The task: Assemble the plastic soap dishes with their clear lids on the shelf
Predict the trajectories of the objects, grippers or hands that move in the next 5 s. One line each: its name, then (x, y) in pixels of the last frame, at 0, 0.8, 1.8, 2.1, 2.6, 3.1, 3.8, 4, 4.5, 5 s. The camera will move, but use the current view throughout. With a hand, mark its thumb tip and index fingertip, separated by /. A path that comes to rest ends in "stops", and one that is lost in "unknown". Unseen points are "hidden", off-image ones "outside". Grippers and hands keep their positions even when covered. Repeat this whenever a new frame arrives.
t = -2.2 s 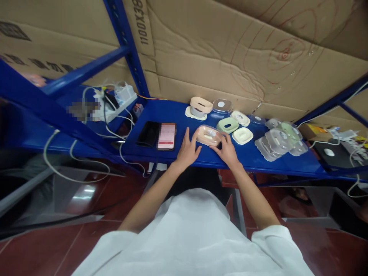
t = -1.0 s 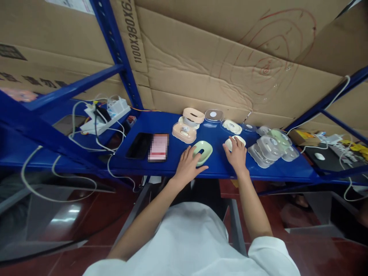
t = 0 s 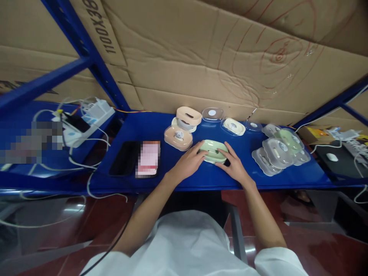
green slotted soap tray: (213, 151) (204, 155) (202, 152) (202, 153) (203, 158) (201, 160) (209, 125) stops
clear lid with sticker: (213, 114) (211, 119) (204, 153) (203, 154) (204, 158) (203, 157) (209, 125) stops
clear lid with sticker: (233, 127) (233, 127) (233, 127) (233, 127) (233, 127) (233, 127) (232, 128) (233, 128) (217, 162) (205, 161)
left hand: (205, 159)/(209, 156) (197, 166)/(201, 161) (196, 165)/(193, 148) (196, 165)/(194, 148) (198, 169)/(197, 151) (200, 170)/(197, 151) (195, 167)/(198, 155) (195, 167)/(200, 158) (201, 179)/(205, 159) (199, 174)/(205, 160)
right hand: (217, 164)/(218, 149) (213, 121)/(213, 114) (211, 167)/(198, 164) (208, 168)/(199, 159) (208, 173)/(200, 162) (206, 172)/(199, 160) (228, 126)/(233, 117) (228, 131)/(236, 121) (220, 173)/(221, 154) (213, 160)/(208, 148)

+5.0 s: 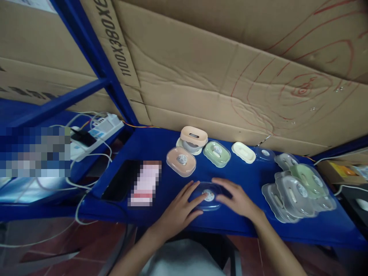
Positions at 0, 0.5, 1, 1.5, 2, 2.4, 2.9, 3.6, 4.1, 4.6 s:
clear lid with sticker: (208, 196) (192, 194) (192, 194) (192, 194) (195, 188) (187, 187) (190, 186) (188, 186) (185, 182) (185, 188)
cream soap dish base: (244, 153) (242, 170) (224, 179) (218, 183) (201, 186) (201, 186) (203, 189) (213, 187) (213, 187) hidden
clear lid with sticker: (265, 154) (265, 154) (261, 154) (239, 162) (239, 162) (237, 169) (238, 169) stops
peach slotted soap tray: (194, 136) (194, 136) (194, 136) (194, 136) (194, 136) (194, 136) (194, 136) (192, 135) (224, 186) (216, 193)
left hand: (199, 212)/(208, 196) (185, 209)/(194, 194) (187, 204)/(194, 193) (181, 208)/(189, 195) (188, 203)/(192, 189) (180, 205)/(185, 189) (180, 203)/(185, 189) (198, 207)/(208, 198) (204, 201)/(207, 187) (208, 205)/(212, 195)
right hand: (217, 197)/(213, 181) (236, 179)/(238, 172) (251, 149)/(257, 145) (226, 197)/(225, 182) (217, 198)/(219, 173) (232, 185)/(235, 169) (215, 205)/(214, 184) (192, 142)/(193, 136) (229, 205)/(227, 192) (241, 191)/(232, 176)

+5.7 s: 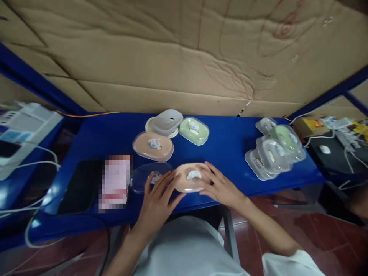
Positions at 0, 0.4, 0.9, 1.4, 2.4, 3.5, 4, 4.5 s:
clear lid with sticker: (151, 179) (151, 179) (151, 179) (151, 179) (151, 179) (151, 179) (151, 179) (171, 173)
clear lid with sticker: (194, 176) (195, 175) (240, 138) (240, 134) stops
peach slotted soap tray: (191, 179) (193, 177) (239, 141) (239, 136) stops
grey slotted soap tray: (168, 121) (168, 121) (168, 121) (178, 131) (207, 163) (210, 163) (208, 162) (207, 166)
cream soap dish base: (153, 126) (153, 126) (153, 126) (153, 126) (153, 126) (215, 145) (213, 173) hidden
left hand: (184, 190)/(182, 175) (186, 191)/(184, 175) (167, 193)/(171, 177) (173, 195)/(176, 178) (184, 195)/(187, 176) (207, 175)/(211, 171) (205, 175)/(210, 169) (179, 184)/(179, 169)
right hand: (202, 192)/(194, 180) (202, 194)/(193, 184) (215, 148)/(211, 132) (186, 147)/(179, 138) (209, 179)/(201, 170) (231, 168)/(228, 160) (225, 177)/(232, 162) (216, 181)/(209, 170)

